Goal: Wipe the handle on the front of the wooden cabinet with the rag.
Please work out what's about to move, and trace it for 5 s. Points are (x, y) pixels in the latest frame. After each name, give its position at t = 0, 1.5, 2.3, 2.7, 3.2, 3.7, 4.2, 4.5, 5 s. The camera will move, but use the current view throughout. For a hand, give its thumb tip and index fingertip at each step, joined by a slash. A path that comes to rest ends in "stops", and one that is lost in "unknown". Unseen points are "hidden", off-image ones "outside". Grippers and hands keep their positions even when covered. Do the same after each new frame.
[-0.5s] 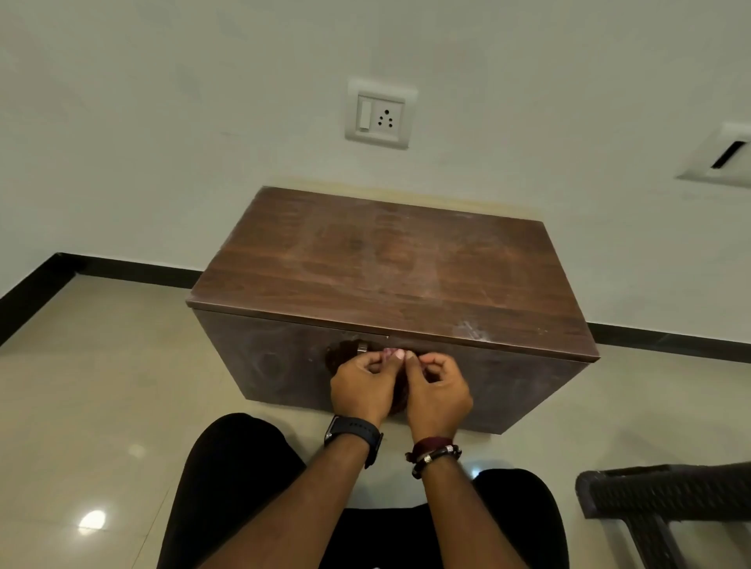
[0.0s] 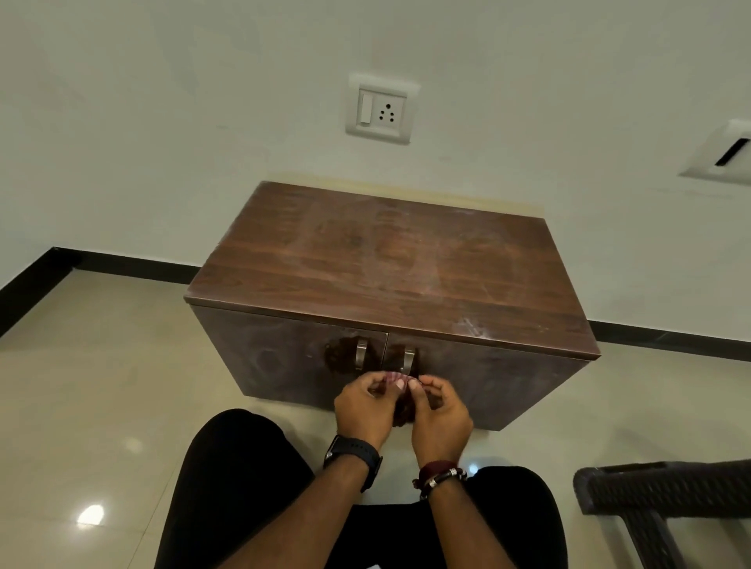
red checkered rag: (401, 393) (392, 385) (361, 387) (359, 392) (352, 361) (357, 355) (356, 357) (354, 369) (394, 400)
left hand: (400, 377)/(395, 377) (387, 374)/(384, 380) (349, 372)/(353, 378) (348, 371)/(354, 380) (335, 347)/(335, 346) (353, 361)/(346, 353) (356, 366)/(348, 357) (355, 377)/(349, 366) (390, 395)/(386, 399)
right hand: (414, 379)/(418, 379) (403, 376)/(406, 373) (375, 370)/(374, 370) (376, 376)/(372, 376) (371, 359)/(378, 355) (361, 362)/(360, 352) (364, 366)/(357, 356) (365, 375)/(358, 371) (403, 401)/(401, 391)

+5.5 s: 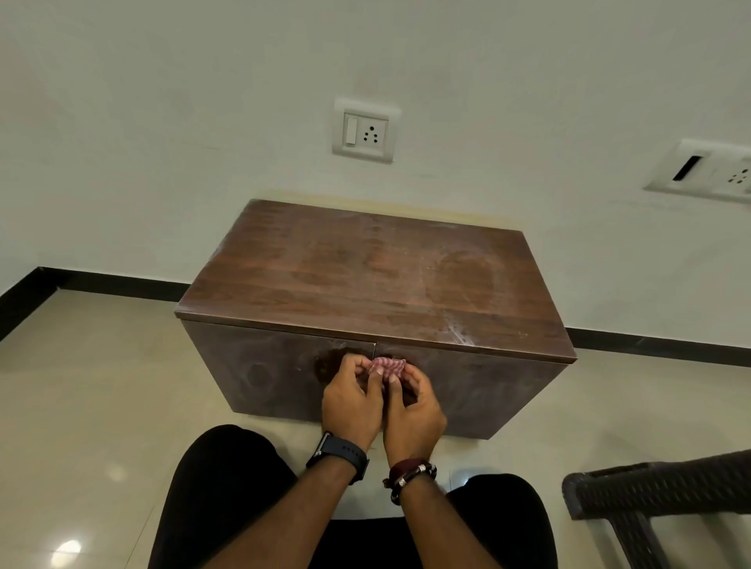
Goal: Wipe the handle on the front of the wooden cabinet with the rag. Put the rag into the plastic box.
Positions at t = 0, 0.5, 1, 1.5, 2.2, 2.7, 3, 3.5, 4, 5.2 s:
red checkered rag: (387, 370) (389, 373) (387, 383) (402, 377) (406, 336) (464, 255) (537, 193) outside outside outside
left hand: (377, 368)/(371, 367) (383, 368)/(378, 367) (381, 378)/(380, 376) (395, 370)/(391, 370) (401, 295)/(398, 287) (432, 190)/(429, 197) (492, 108)/(486, 121) outside outside outside
right hand: (394, 375)/(403, 364) (394, 377)/(393, 365) (398, 390)/(397, 378) (406, 386)/(411, 382) (421, 340)/(419, 338) (506, 239)/(510, 233) (618, 205)/(615, 175) outside outside outside

